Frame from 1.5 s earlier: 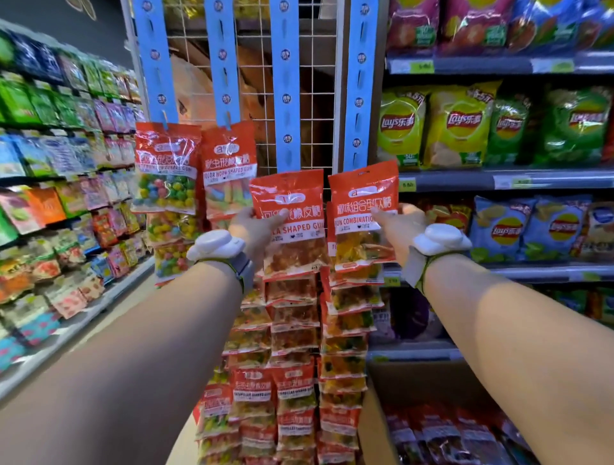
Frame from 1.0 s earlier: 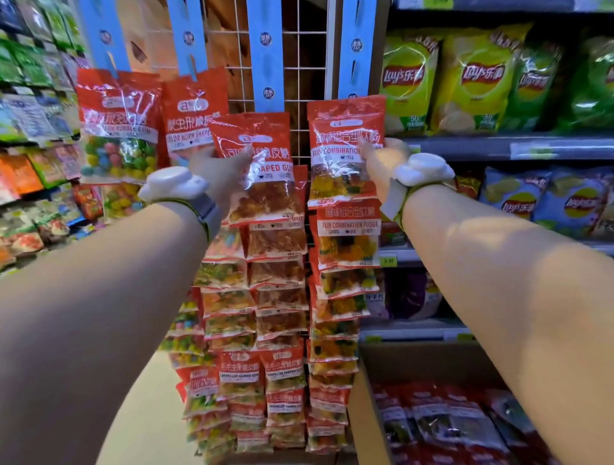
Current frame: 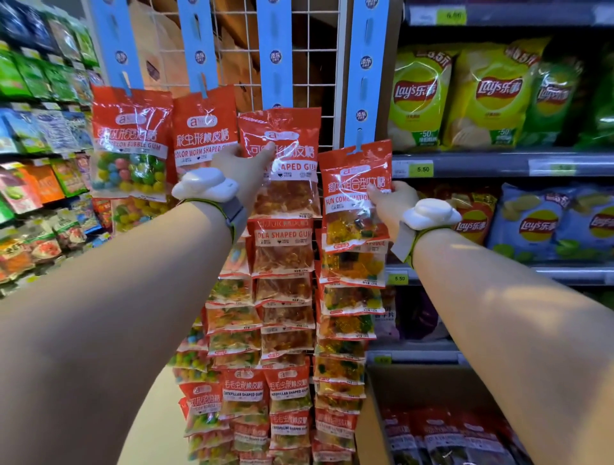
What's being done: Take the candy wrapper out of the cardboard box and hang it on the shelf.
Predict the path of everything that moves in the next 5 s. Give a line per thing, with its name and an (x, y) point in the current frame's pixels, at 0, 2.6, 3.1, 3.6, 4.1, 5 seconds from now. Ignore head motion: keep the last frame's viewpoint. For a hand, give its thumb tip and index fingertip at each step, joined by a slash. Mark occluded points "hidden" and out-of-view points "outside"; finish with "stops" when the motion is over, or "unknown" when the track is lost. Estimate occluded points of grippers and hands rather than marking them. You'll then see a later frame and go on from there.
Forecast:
red cola gummy bag: (282, 163) (279, 178) (280, 188) (277, 188) (277, 188) hidden
left hand: (275, 139)/(263, 149) (271, 153)/(263, 166) (282, 199)/(270, 202) (353, 267)/(299, 225) (571, 386)/(507, 321) outside/(563, 438)

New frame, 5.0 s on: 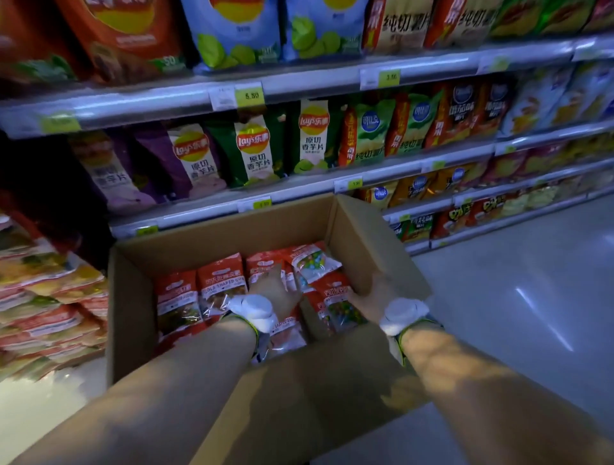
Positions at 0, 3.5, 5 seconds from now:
watermelon bubble gum ball bag: (336, 302) (228, 305) hidden
colored gummy worm bag: (285, 336) (290, 284) hidden
left hand: (298, 287)/(282, 269) (236, 293)/(224, 290) unknown
right hand: (343, 292)/(366, 281) (275, 290)/(294, 273) unknown

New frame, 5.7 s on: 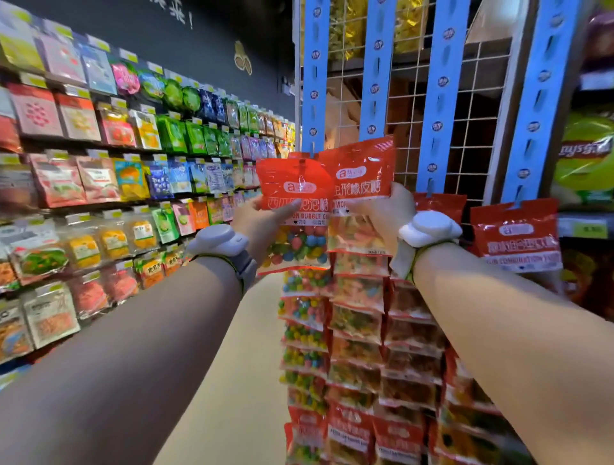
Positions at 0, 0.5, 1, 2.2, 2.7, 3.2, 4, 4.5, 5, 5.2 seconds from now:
watermelon bubble gum ball bag: (296, 214) (298, 167) (294, 164) (307, 136) (306, 148) (297, 154) (304, 162) hidden hidden hidden
colored gummy worm bag: (361, 196) (374, 140) (381, 142) (382, 162) (383, 162) (380, 159) (367, 163) (367, 163) hidden hidden
left hand: (303, 198)/(291, 196) (301, 150)/(296, 159) (300, 149)/(298, 159) (308, 111)/(294, 131) (306, 124)/(294, 145) (306, 153)/(280, 133) (482, 270)/(448, 218) outside outside outside
right hand: (344, 202)/(356, 194) (357, 137)/(388, 110) (361, 135)/(379, 106) (361, 153)/(391, 114) (364, 155)/(396, 113) (350, 165)/(382, 136) (543, 316)/outside outside outside outside

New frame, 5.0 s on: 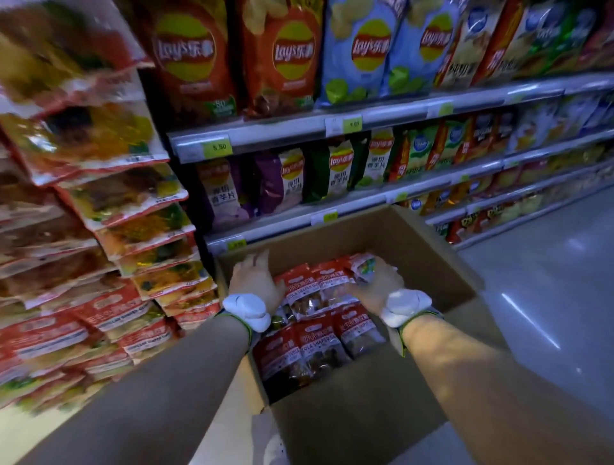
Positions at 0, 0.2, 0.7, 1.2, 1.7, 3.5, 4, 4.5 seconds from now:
red cola gummy bag: (319, 345) (319, 345) (319, 345) (319, 345) (319, 345) (306, 301) (273, 274) outside
red combination fudge bag: (280, 362) (280, 362) (280, 362) (280, 362) (294, 345) (364, 287) (334, 238) (190, 270)
left hand: (282, 276)/(263, 245) (277, 283)/(259, 259) (283, 321)/(267, 317) (297, 359)/(280, 359) (321, 334)/(314, 330) (316, 304)/(306, 310) (293, 277)/(280, 280) (15, 405)/outside
right hand: (337, 284)/(371, 264) (342, 288)/(366, 271) (330, 299)/(342, 293) (325, 317)/(341, 318) (317, 298)/(325, 317) (360, 288)/(359, 295) (325, 254)/(319, 247) (164, 303)/(174, 267)

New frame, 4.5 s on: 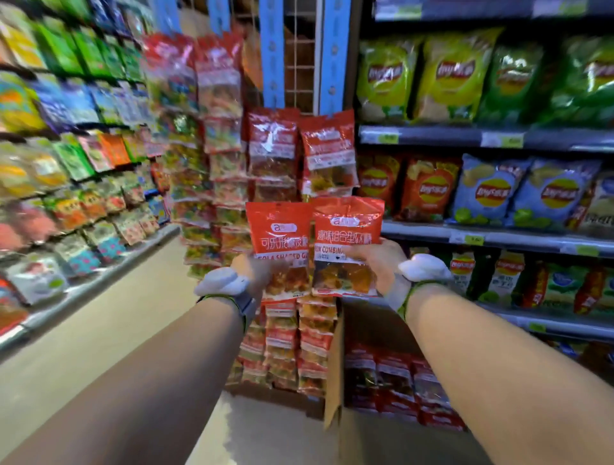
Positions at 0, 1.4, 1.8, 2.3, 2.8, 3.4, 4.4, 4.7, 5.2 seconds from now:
red cola gummy bag: (281, 250) (259, 101) (260, 107) (261, 74) (267, 91) (267, 108) (267, 108) (267, 108) hidden
red combination fudge bag: (346, 246) (325, 88) (326, 106) (329, 117) (328, 117) (325, 115) (325, 117) (325, 117) hidden
left hand: (294, 256)/(282, 250) (265, 102)/(255, 103) (264, 106)/(253, 106) (269, 66)/(256, 78) (270, 82)/(249, 95) (272, 109)/(258, 108) (326, 158)/(297, 134) (407, 207)/(376, 178) (461, 300)/(445, 271)
right hand: (336, 249)/(342, 244) (323, 76)/(345, 86) (330, 99)/(340, 106) (334, 107)/(345, 117) (329, 104)/(345, 111) (330, 105)/(347, 108) (392, 165)/(418, 172) (474, 218)/(499, 222) (544, 314)/(554, 327)

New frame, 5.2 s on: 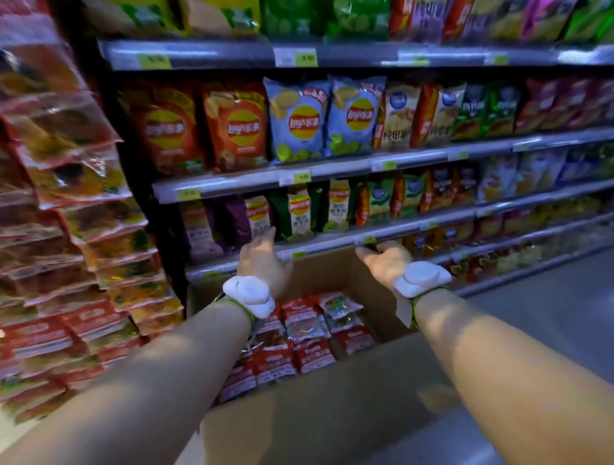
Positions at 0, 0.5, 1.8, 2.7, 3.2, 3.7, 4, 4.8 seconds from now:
red cola gummy bag: (274, 368) (274, 368) (273, 369) (239, 346) (230, 351) (234, 359) (241, 351) (258, 368)
red combination fudge bag: (236, 383) (236, 383) (236, 383) hidden hidden (272, 372) (286, 361) (331, 342)
left hand: (291, 256)/(272, 228) (304, 296)/(288, 278) (247, 367)/(238, 372) (237, 350)/(229, 356) (226, 363)/(218, 365) (231, 366)/(222, 370) (239, 356)/(227, 358) (253, 371)/(245, 367)
right hand: (359, 246)/(370, 254) (361, 293)/(371, 303) (279, 371)/(285, 381) (266, 376)/(272, 378) unknown

